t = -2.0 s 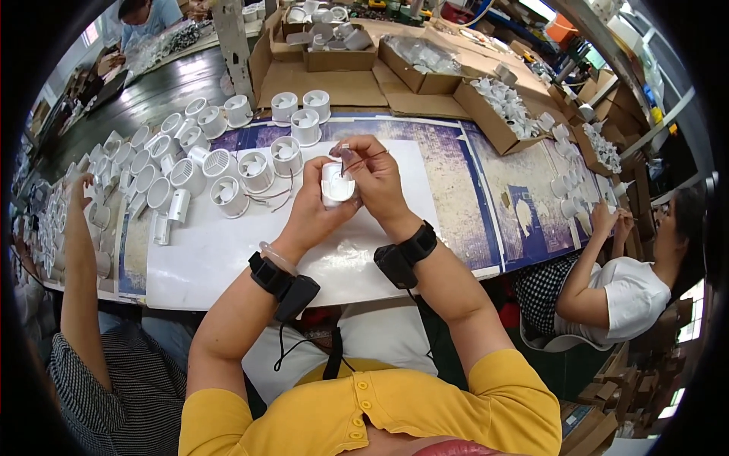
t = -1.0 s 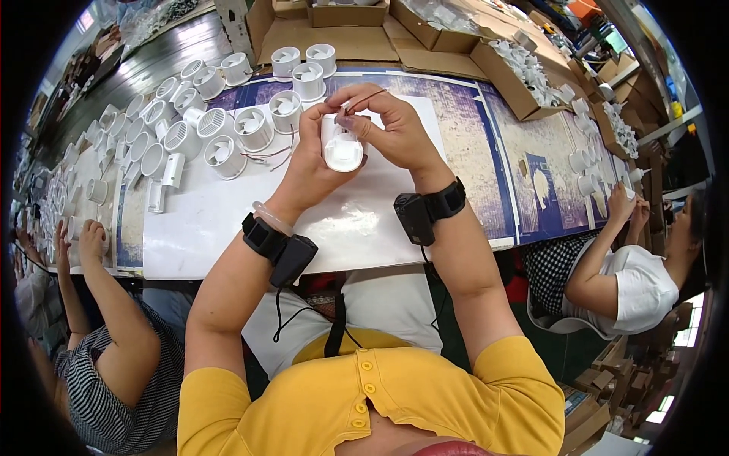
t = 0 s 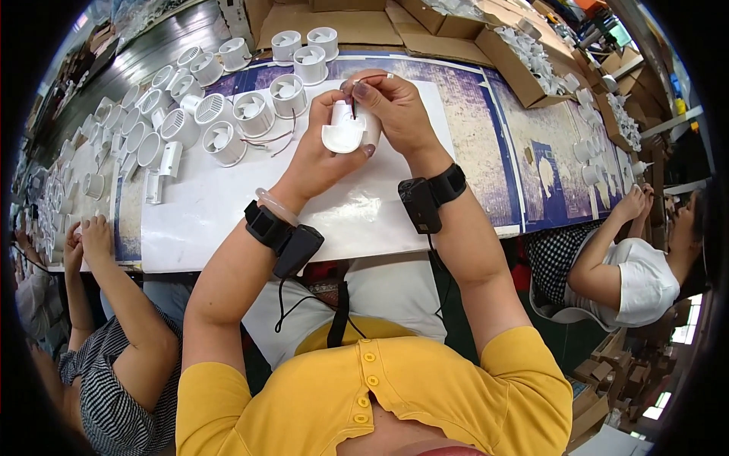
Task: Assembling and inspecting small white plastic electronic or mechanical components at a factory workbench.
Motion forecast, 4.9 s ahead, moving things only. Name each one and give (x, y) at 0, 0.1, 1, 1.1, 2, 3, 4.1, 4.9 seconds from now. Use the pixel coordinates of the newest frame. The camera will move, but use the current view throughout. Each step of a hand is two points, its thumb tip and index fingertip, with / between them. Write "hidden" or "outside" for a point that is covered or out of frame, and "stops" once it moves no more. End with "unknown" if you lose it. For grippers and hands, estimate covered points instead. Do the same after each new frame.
white handheld fan assembly with wires: (351, 127) (351, 135) (350, 113) (348, 115) (346, 113) (317, 119) (342, 95) (337, 119)
left hand: (371, 154)/(349, 103) (371, 158)/(348, 108) (329, 106)/(330, 82) (324, 102)/(331, 82) (315, 100)/(334, 87) (325, 109)/(313, 82) (301, 100)/(284, 84) (339, 119)/(316, 87)
right hand: (355, 94)/(347, 96) (357, 96)/(348, 98) (373, 80)/(353, 77) (371, 83)/(352, 80) (376, 82)/(349, 90) (350, 99)/(336, 74) (336, 122)/(351, 62) (371, 100)/(347, 87)

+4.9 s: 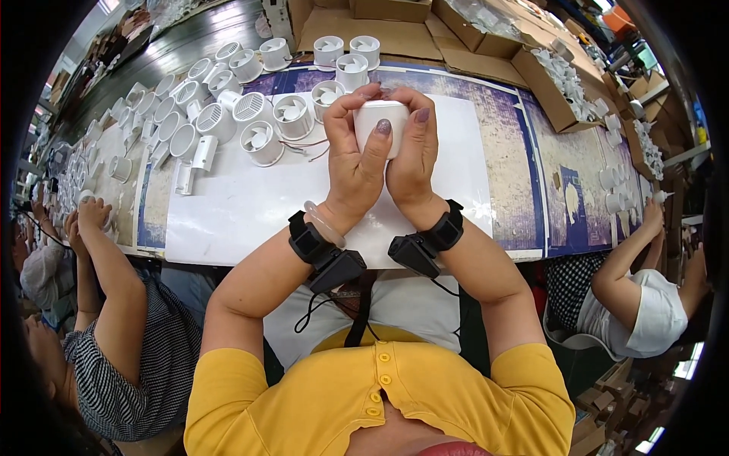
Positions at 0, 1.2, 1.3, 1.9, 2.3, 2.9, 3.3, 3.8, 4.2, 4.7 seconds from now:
white handheld fan assembly with wires: (380, 125) (374, 109) (364, 103) (379, 121) (366, 122) (348, 131) (354, 128) (380, 106) (377, 117) (373, 147)
left hand: (382, 126)/(362, 92) (358, 102)/(355, 83) (335, 96)/(340, 77) (339, 103)/(359, 87) (320, 95)/(348, 88) (286, 90)/(336, 83) (303, 86)/(350, 83) (364, 107)/(351, 87) (343, 120)/(333, 103) (348, 158)/(341, 141)
right hand: (415, 110)/(392, 95) (437, 97)/(424, 68) (444, 92)/(443, 60) (353, 153)/(371, 80) (336, 153)/(364, 86) (331, 162)/(359, 87) (345, 158)/(361, 94) (362, 129)/(388, 75) (388, 113)/(389, 72) (398, 105)/(371, 103)

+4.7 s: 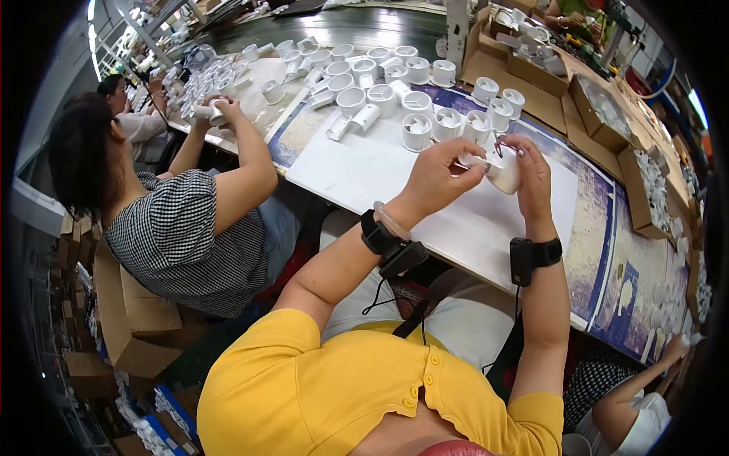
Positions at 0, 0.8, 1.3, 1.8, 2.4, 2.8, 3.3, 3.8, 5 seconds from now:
white handheld fan assembly with wires: (499, 169) (288, 117) (296, 120) stops
white fan housing with grille and handle: (417, 104) (417, 104) (417, 104) (426, 109) (436, 116) (489, 118) (528, 125) (494, 126) (482, 135)
left hand: (479, 168)/(478, 154) (289, 137)/(282, 138) (381, 141)/(358, 107) (440, 142)/(432, 98) (432, 128)/(446, 104) (469, 102)/(479, 91) (479, 181)/(483, 159) (491, 158)/(487, 137) (450, 149)/(469, 115)
right hand: (524, 148)/(505, 139) (535, 139)/(499, 133) (537, 139)/(504, 134) (529, 138)/(498, 135) (521, 139)/(497, 136) (502, 155)/(515, 121) (511, 146)/(518, 130) (487, 158)/(499, 129) (531, 147)/(535, 130)

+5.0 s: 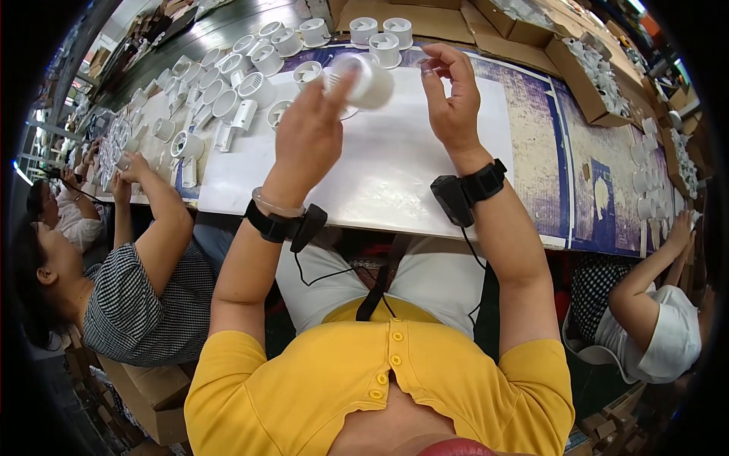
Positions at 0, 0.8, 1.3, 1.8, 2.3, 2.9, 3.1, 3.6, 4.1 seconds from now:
white fan housing with grille and handle: (362, 82) (354, 46) (340, 48) (349, 62) (358, 65) stops
white fan motor insert with wires: (365, 75) (365, 75) (389, 92) (449, 47) (449, 62) (440, 67) (442, 67) (436, 73) (423, 71)
left hand: (334, 112)/(336, 69) (364, 63)/(356, 56) (352, 74)/(351, 54) (359, 88)/(354, 58) (363, 89)/(356, 61) (363, 98)/(361, 59) (361, 97)/(362, 57) (360, 94)/(362, 57) (358, 92)/(362, 56)
right hand: (428, 72)/(425, 52) (430, 68)/(426, 54) (383, 103)/(404, 64) (440, 62)/(458, 42) (431, 84)/(461, 35) (427, 93)/(448, 36) (426, 93)/(447, 37) (423, 100)/(437, 42) (417, 91)/(424, 45)

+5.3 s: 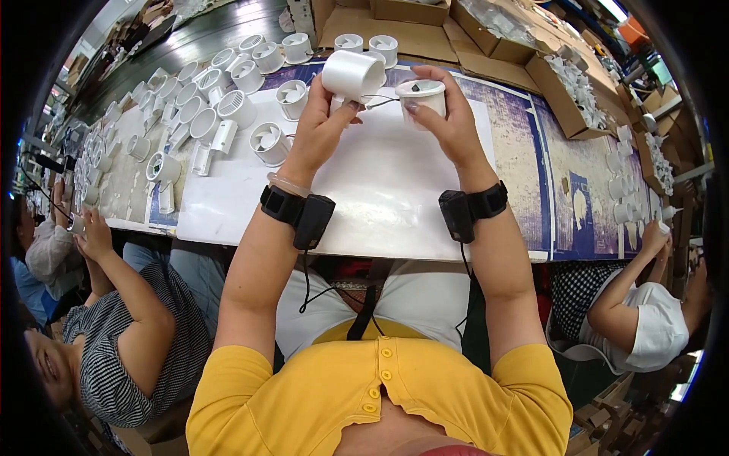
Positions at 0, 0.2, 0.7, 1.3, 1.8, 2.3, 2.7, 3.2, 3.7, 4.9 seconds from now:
white fan housing with grille and handle: (352, 75) (346, 74) (359, 88) (364, 94) (370, 98) (367, 96) (373, 97) (373, 96) (376, 102) (389, 99)
white fan motor insert with wires: (421, 100) (415, 99) (400, 116) (408, 130) (394, 138) (401, 125) (398, 140) (392, 143) (384, 151) (391, 150)
left hand: (353, 103)/(348, 74) (354, 102)/(344, 75) (356, 112)/(357, 89) (359, 118)/(360, 98) (366, 119)/(366, 100) (364, 118)/(363, 102) (366, 121)/(365, 98) (364, 122)/(368, 97) (361, 125)/(369, 99) (379, 122)/(386, 94)
right hand: (415, 102)/(410, 74) (394, 111)/(418, 77) (394, 120)/(403, 88) (393, 114)/(395, 99) (386, 117)/(385, 103) (396, 114)/(395, 100) (387, 116)/(386, 106) (390, 114)/(389, 104) (383, 124)/(383, 116) (401, 122)/(398, 116)

